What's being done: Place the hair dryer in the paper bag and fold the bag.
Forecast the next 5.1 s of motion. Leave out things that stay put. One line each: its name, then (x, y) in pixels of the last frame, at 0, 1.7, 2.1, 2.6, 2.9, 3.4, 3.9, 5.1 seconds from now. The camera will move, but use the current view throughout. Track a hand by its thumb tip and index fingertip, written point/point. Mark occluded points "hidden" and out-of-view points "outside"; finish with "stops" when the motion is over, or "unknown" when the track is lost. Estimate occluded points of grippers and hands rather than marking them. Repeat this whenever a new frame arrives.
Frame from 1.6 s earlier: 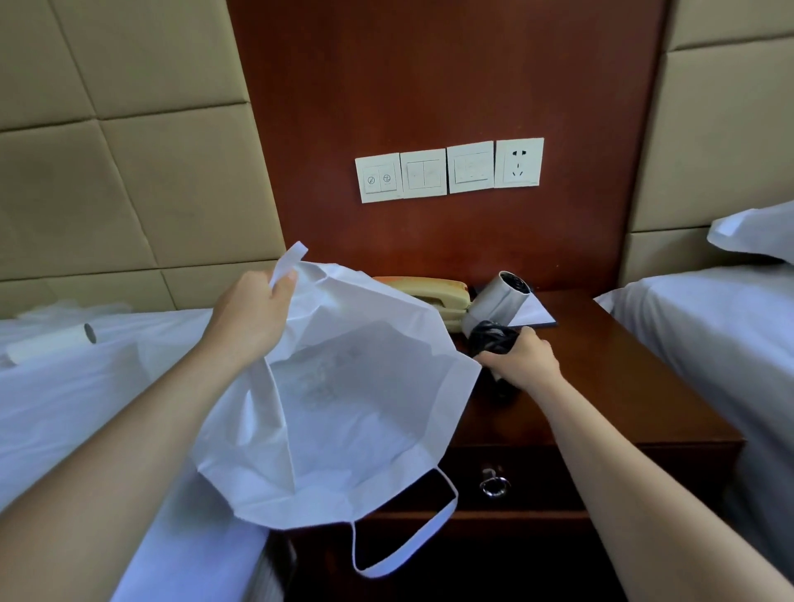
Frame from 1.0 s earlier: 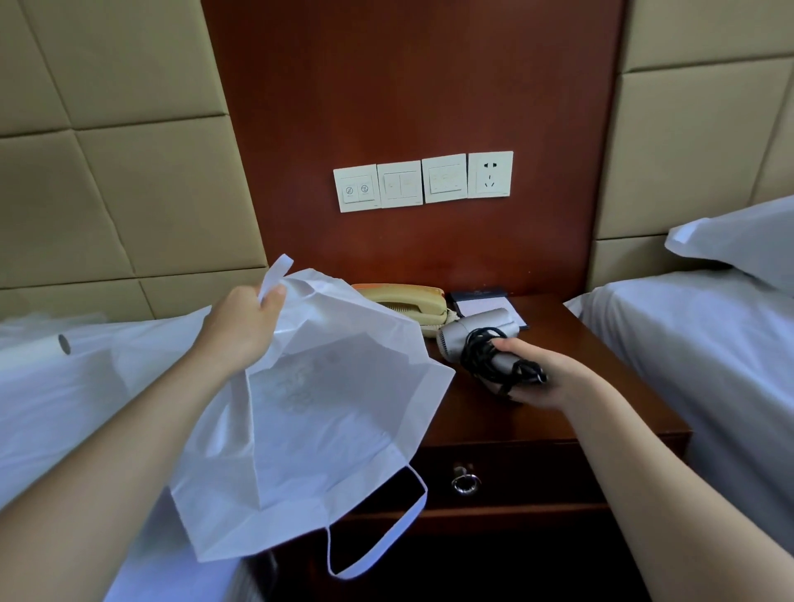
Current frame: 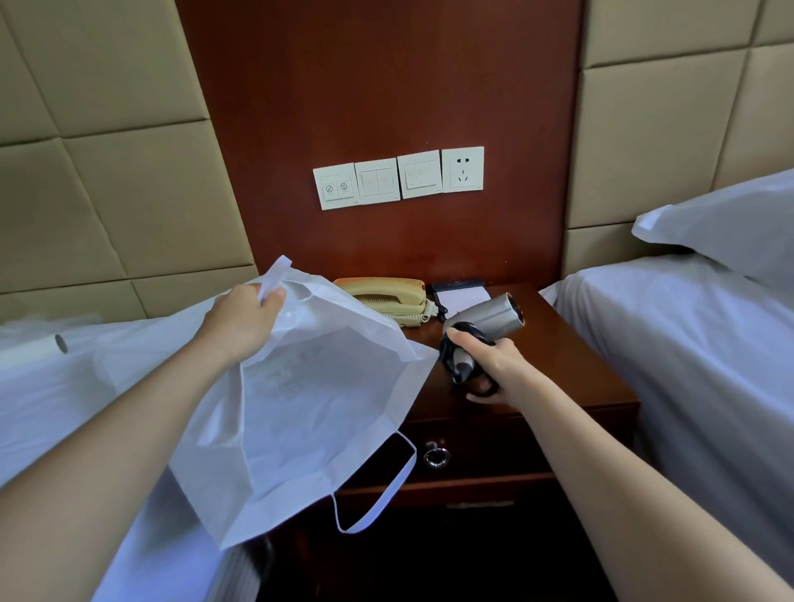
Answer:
silver hair dryer with black cord: (473, 334) (404, 355) (357, 366) (361, 360) (391, 352) (406, 339) (394, 327) (409, 349)
white paper bag with gold logo: (301, 400) (319, 399) (316, 376) (343, 430) (407, 429) (431, 387) (423, 373) (416, 406)
left hand: (277, 285)/(262, 318) (308, 253)/(304, 291) (333, 233)/(332, 278) (354, 220)/(336, 253) (389, 197)/(375, 236) (337, 134)/(338, 194) (336, 187)/(315, 240) (351, 199)/(332, 250)
right hand: (441, 330)/(470, 350) (418, 329)/(408, 336) (362, 365)/(357, 373) (360, 348)/(348, 362) (376, 339)/(379, 358) (361, 337)/(381, 348) (367, 365)/(361, 351) (429, 365)/(433, 345)

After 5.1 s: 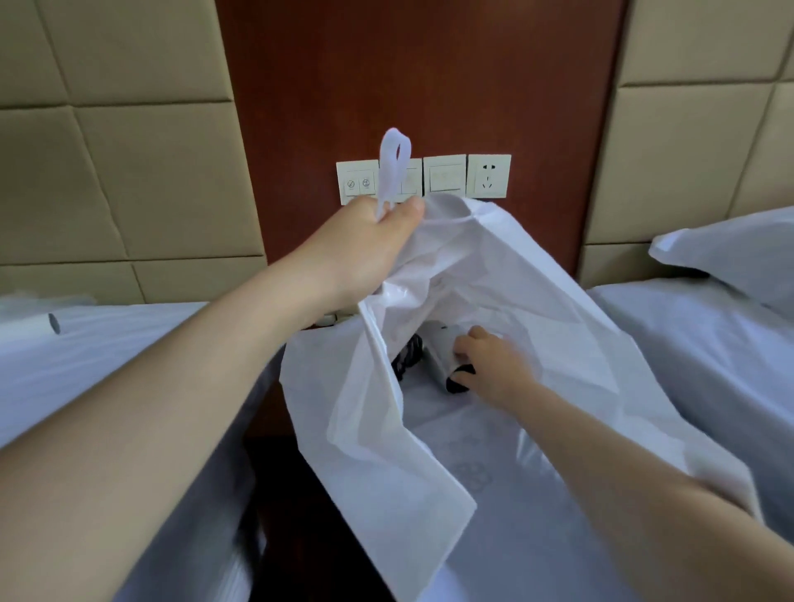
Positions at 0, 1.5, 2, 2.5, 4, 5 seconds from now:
white paper bag with gold logo: (478, 416) (524, 544) (483, 502) (477, 474) (469, 502) (480, 430)
left hand: (422, 190)/(399, 243) (632, 520)/(585, 403) (485, 552)/(465, 501) (407, 522)/(368, 509) outside (272, 432)/(298, 427)
right hand: (456, 372)/(459, 351) (724, 445)/(662, 413) (644, 496)/(621, 470) (619, 485)/(635, 444) (635, 511)/(632, 529) (692, 355)/(664, 375)

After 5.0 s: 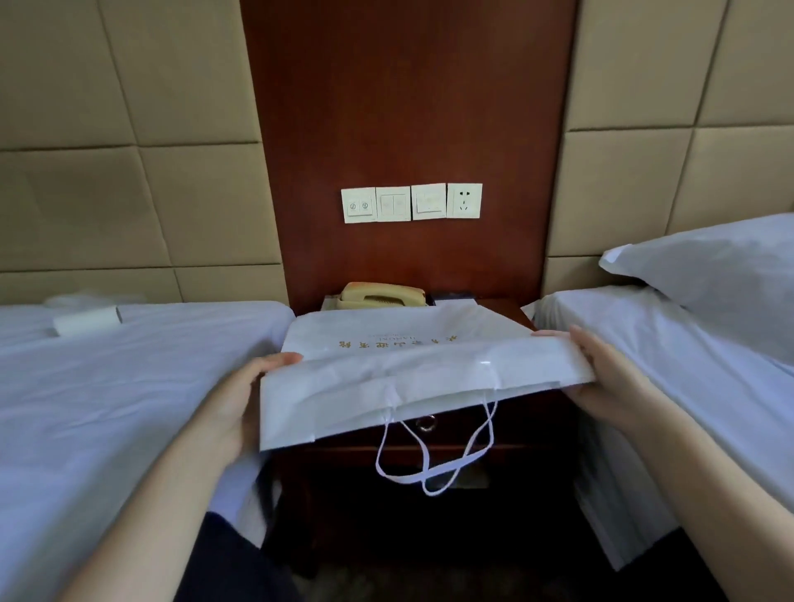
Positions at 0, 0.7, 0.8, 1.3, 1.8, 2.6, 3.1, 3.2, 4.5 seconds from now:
white paper bag with gold logo: (416, 362) (389, 334) (386, 331) (387, 322) (386, 325) (393, 331) (397, 341) stops
left hand: (294, 363)/(309, 360) (299, 303)/(303, 294) (311, 312)/(299, 291) (322, 315)/(326, 316) (302, 313)/(288, 336) (300, 326)/(310, 329) (296, 333)/(298, 350) (294, 333)/(295, 352) (314, 300)/(306, 309)
right hand: (556, 325)/(534, 336) (483, 277)/(478, 287) (469, 284)/(464, 289) (456, 306)/(464, 286) (475, 319)/(466, 323) (477, 298)/(476, 304) (476, 311)/(478, 307) (486, 313)/(490, 299) (450, 309)/(452, 295)

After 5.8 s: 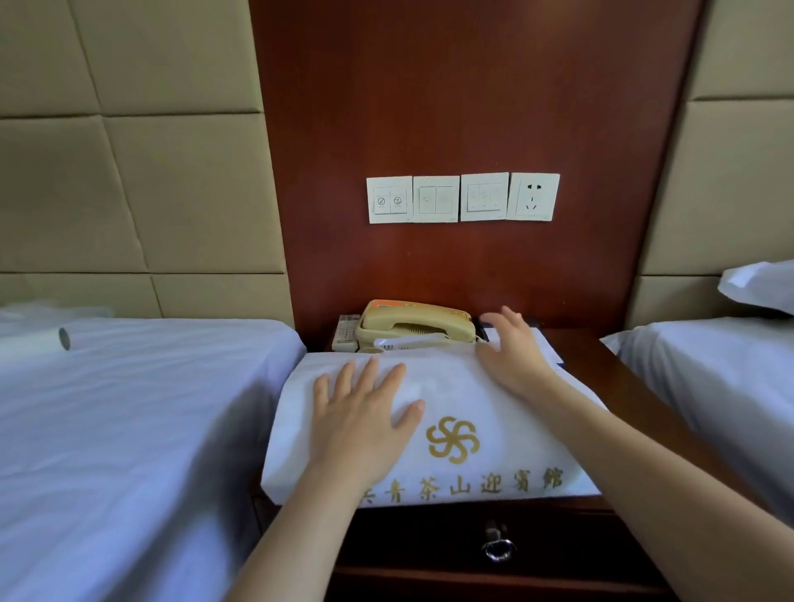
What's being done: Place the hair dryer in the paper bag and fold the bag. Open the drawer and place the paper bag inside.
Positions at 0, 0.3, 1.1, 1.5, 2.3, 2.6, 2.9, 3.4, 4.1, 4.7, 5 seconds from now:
white paper bag with gold logo: (434, 425) (433, 430) (432, 388) stops
wooden drawer with ring pull: (496, 541) (496, 541) (496, 541) (496, 541) (496, 541) (496, 544) (495, 548) outside outside outside outside
left hand: (418, 394)/(402, 354) (411, 393)/(385, 373) (413, 371)/(384, 335) (407, 375)/(380, 343) (476, 581)/(471, 492) (471, 566)/(451, 475) (464, 577)/(449, 488) outside outside (373, 450)/(350, 413) (364, 400)/(295, 362)
right hand: (477, 341)/(481, 313) (448, 377)/(448, 353) (451, 348)/(458, 318) (459, 350)/(464, 320) (576, 560)/(561, 555) (513, 537)/(502, 545) (505, 534)/(500, 568) outside outside (568, 431)/(567, 426) (521, 373)/(557, 355)

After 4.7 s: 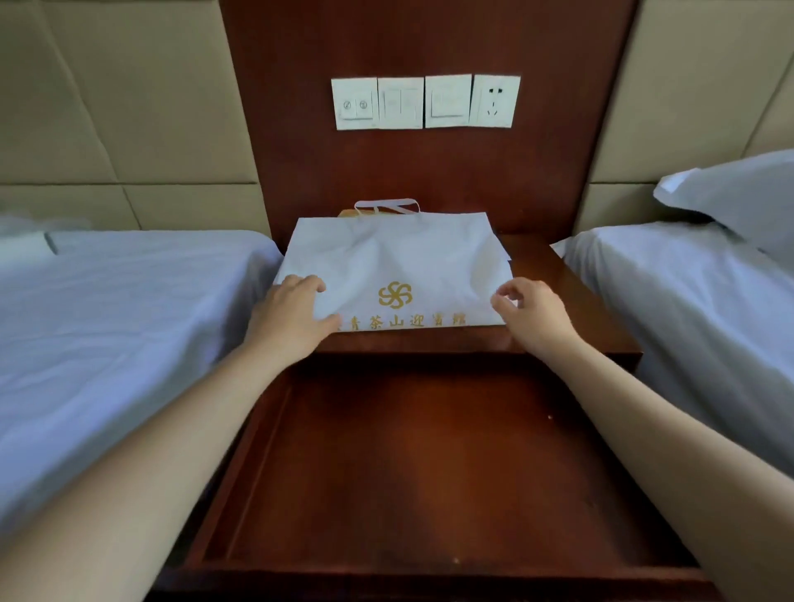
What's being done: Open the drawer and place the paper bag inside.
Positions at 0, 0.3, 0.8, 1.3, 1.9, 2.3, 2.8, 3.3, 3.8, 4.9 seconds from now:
white paper bag with gold logo: (395, 273) (395, 275) (396, 274) (404, 297) (434, 391) (457, 454) (450, 435) (456, 449) (454, 456) (451, 427)
left hand: (340, 313)/(321, 289) (334, 284)/(273, 257) (314, 250)/(302, 269) (282, 264)/(284, 275) (274, 338)/(269, 361) (315, 406)/(305, 432) (322, 401)/(303, 436) (324, 414)/(301, 379) (446, 412)/(435, 379) (425, 378)/(395, 386)
right hand: (494, 293)/(496, 294) (466, 259)/(500, 247) (468, 256)/(483, 271) (502, 265)/(504, 276) (574, 336)/(570, 351) (597, 413)/(594, 428) (570, 412)/(575, 428) (583, 413)/(608, 364) (486, 401)/(467, 375) (492, 363)/(499, 379)

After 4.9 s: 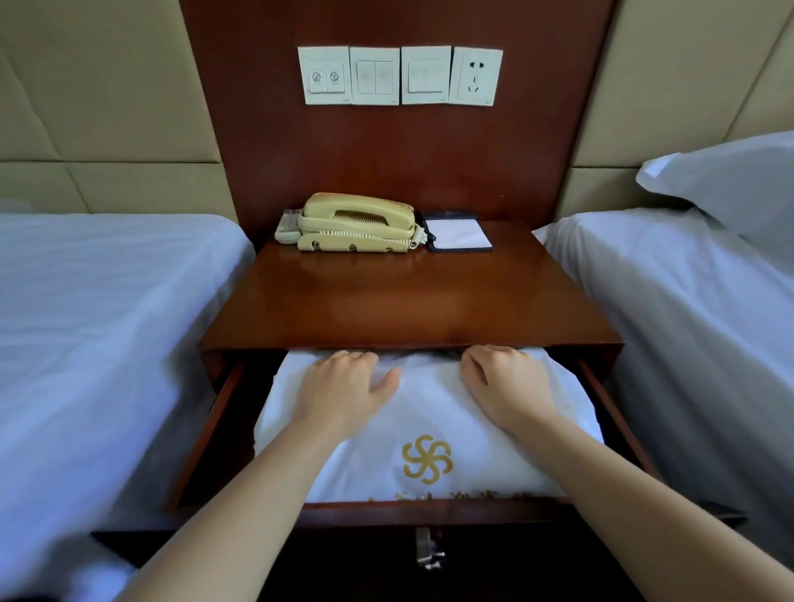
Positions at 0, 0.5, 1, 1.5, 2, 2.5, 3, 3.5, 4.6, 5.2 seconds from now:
white paper bag with gold logo: (426, 425) (431, 450) (432, 450) (424, 392) (420, 384) (421, 377) (423, 379) (421, 378) (415, 369) hidden
wooden drawer with ring pull: (428, 541) (428, 541) (432, 567) (425, 472) (426, 460) (423, 442) (421, 444) (420, 435) (420, 424) (415, 379)
left hand: (397, 375)/(367, 382) (327, 392)/(326, 369) (450, 582)/(424, 424) (439, 460)/(403, 353) (440, 444)/(402, 348) (437, 424)/(402, 343) (437, 427)/(403, 348) (429, 418)/(390, 371) (401, 408)/(392, 381) (386, 374)/(366, 331)
right hand: (469, 355)/(477, 372) (509, 398)/(503, 371) (419, 472)/(404, 400) (413, 389)/(401, 351) (411, 380)/(397, 353) (453, 382)/(435, 361) (451, 393)/(441, 362) (496, 379)/(507, 394) (435, 411)/(450, 400) (426, 364)/(448, 326)

